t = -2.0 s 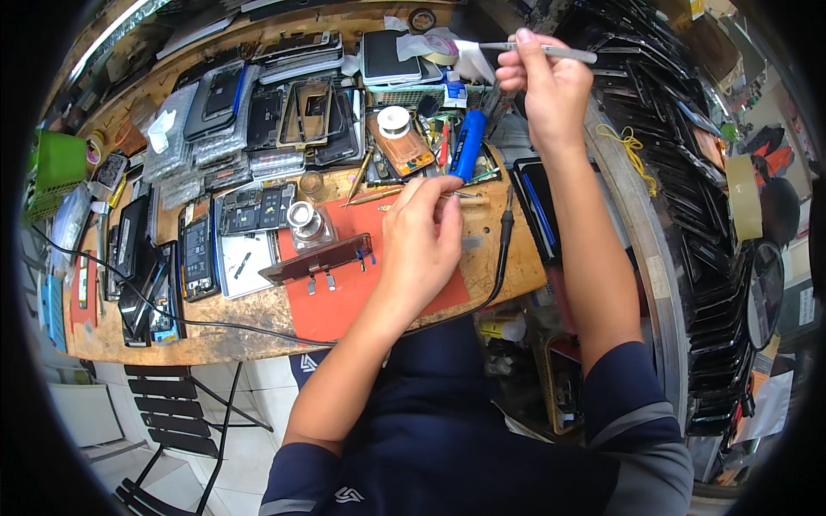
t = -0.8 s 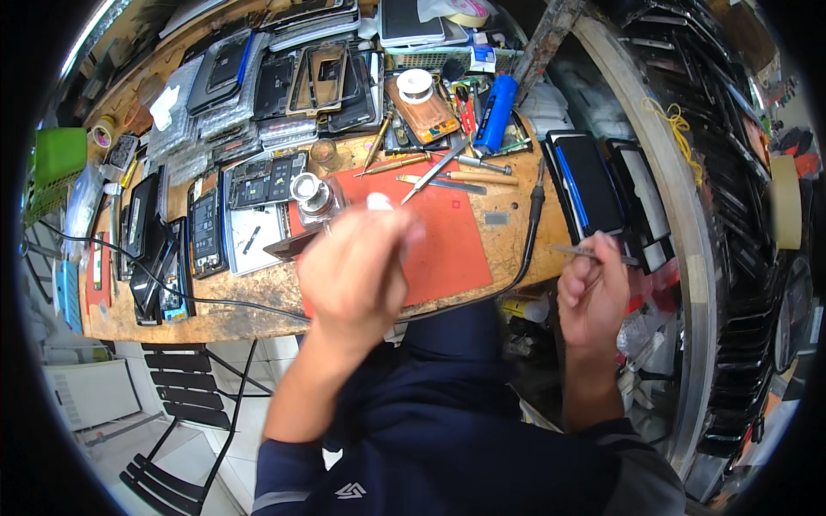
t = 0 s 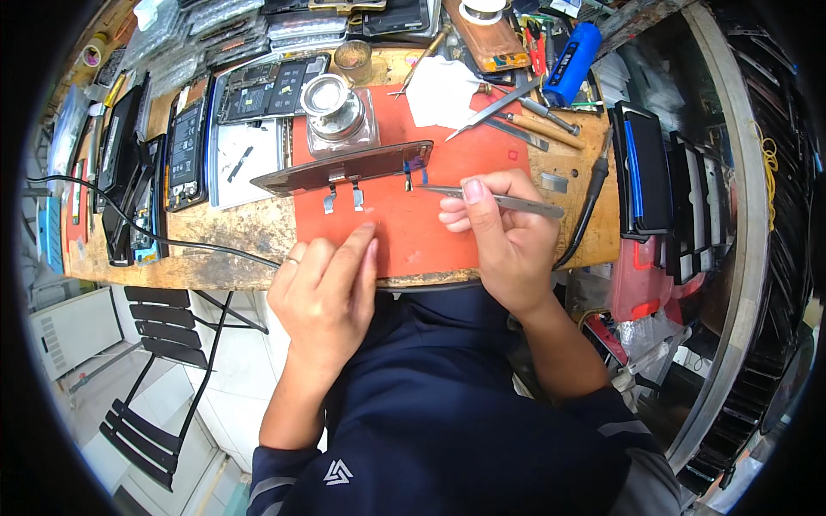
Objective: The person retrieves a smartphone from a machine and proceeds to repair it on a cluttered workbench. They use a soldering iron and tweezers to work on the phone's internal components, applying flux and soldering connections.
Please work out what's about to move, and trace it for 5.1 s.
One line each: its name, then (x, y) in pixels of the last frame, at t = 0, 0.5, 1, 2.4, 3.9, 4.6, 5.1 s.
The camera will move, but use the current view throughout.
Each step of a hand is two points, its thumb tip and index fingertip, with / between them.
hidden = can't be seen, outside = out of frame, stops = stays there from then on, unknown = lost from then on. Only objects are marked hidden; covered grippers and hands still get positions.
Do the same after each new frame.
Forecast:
metal tweezers: (497, 200) (490, 196) (495, 202) (467, 236) (477, 220) (487, 228) (490, 201)
left hand: (360, 247)/(364, 229) (392, 230)/(407, 198) (391, 241)/(406, 202) (388, 241)/(405, 201) (393, 234)/(404, 200) (392, 236)/(402, 201) (393, 242)/(404, 203)
right hand: (468, 188)/(460, 192) (465, 183)/(455, 188) (467, 191)/(461, 194) (435, 226)/(446, 212) (442, 211)/(448, 202) (456, 215)/(463, 203) (453, 196)/(452, 193)

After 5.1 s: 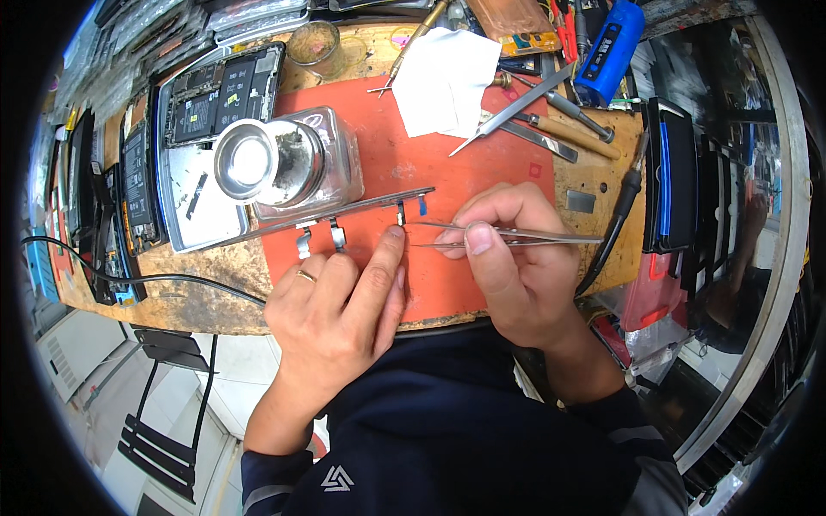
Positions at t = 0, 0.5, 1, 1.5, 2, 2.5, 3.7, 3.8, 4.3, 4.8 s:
metal tweezers: (506, 236) (505, 236) (494, 237) (499, 225) (494, 223) (481, 209) (390, 237) (374, 249) (368, 272) (364, 283)
black-handled soldering iron: (630, 186) (630, 186) (630, 186) (630, 186) (630, 186) (630, 186) (630, 186) (628, 188) (627, 237) (536, 259)
left hand: (387, 270)/(397, 230) (387, 271)/(397, 231) (387, 270)/(396, 231) (390, 271)/(397, 230) (393, 264)/(402, 221) (387, 261)/(383, 230) (372, 246)/(369, 194) (381, 249)/(383, 219) (391, 279)/(371, 250) (397, 294)/(365, 262)
right hand: (459, 231)/(458, 222) (467, 230)/(461, 224) (448, 230)/(449, 226) (454, 216)/(454, 214) (440, 214)/(443, 209) (414, 220)/(428, 209) (622, 240)/(608, 203) (612, 240)/(604, 208) (599, 319)/(614, 257) (549, 315)/(528, 286)

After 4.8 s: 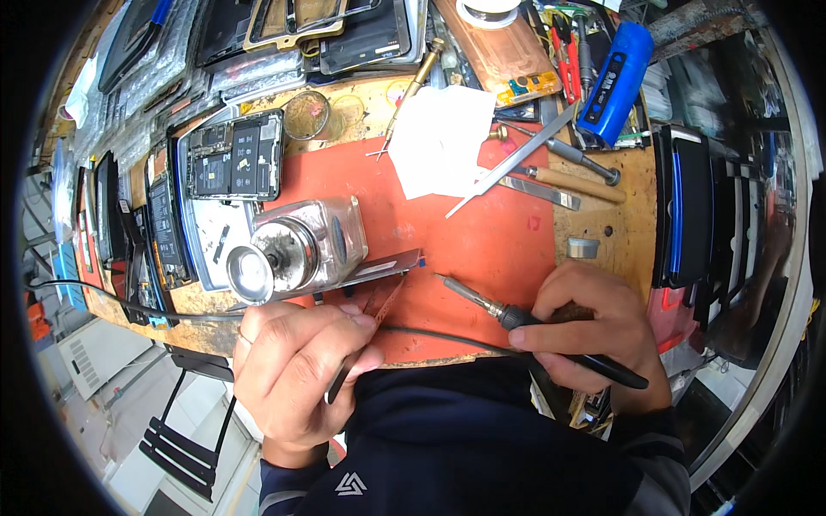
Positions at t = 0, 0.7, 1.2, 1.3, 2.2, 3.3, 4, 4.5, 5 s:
black-handled soldering iron: (519, 320) (512, 293) (504, 281) (501, 277) (497, 272) stops
right hand: (545, 357)/(521, 334) (540, 329)/(514, 295) (534, 301)/(507, 290) (534, 303)/(505, 293) (527, 296)/(497, 285) (525, 295)/(497, 281) (525, 293)/(497, 280) stops

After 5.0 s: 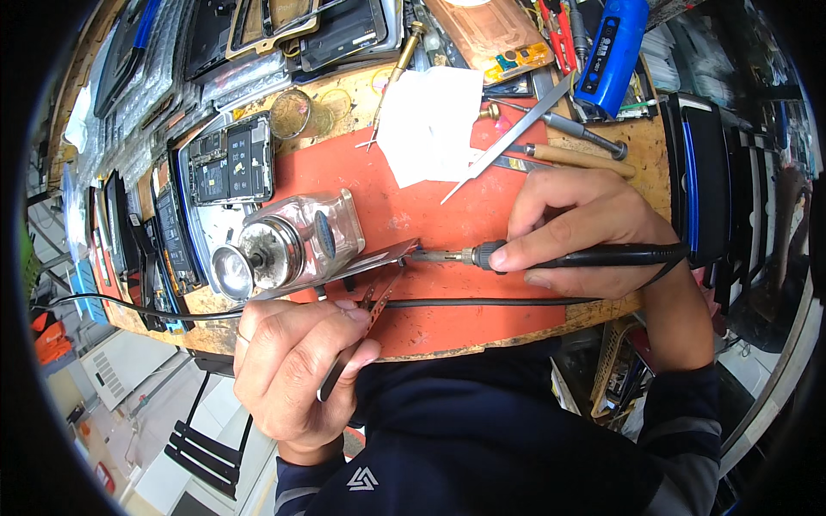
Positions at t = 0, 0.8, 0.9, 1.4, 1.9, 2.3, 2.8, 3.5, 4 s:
metal tweezers: (357, 332) (359, 332) (359, 332) (360, 333) (359, 333) (354, 326) (356, 275) (355, 265) (346, 255)
black-handled soldering iron: (493, 255) (491, 264) (491, 263) (489, 258) (487, 261) (495, 265) (475, 335) stops
right hand: (533, 277)/(504, 261) (529, 281)/(501, 269) (531, 283)/(501, 270) (530, 278)/(501, 263) (527, 282)/(497, 266) (539, 290)/(508, 269) (486, 355)/(469, 349) (476, 345)/(466, 345) (483, 345)/(467, 345)

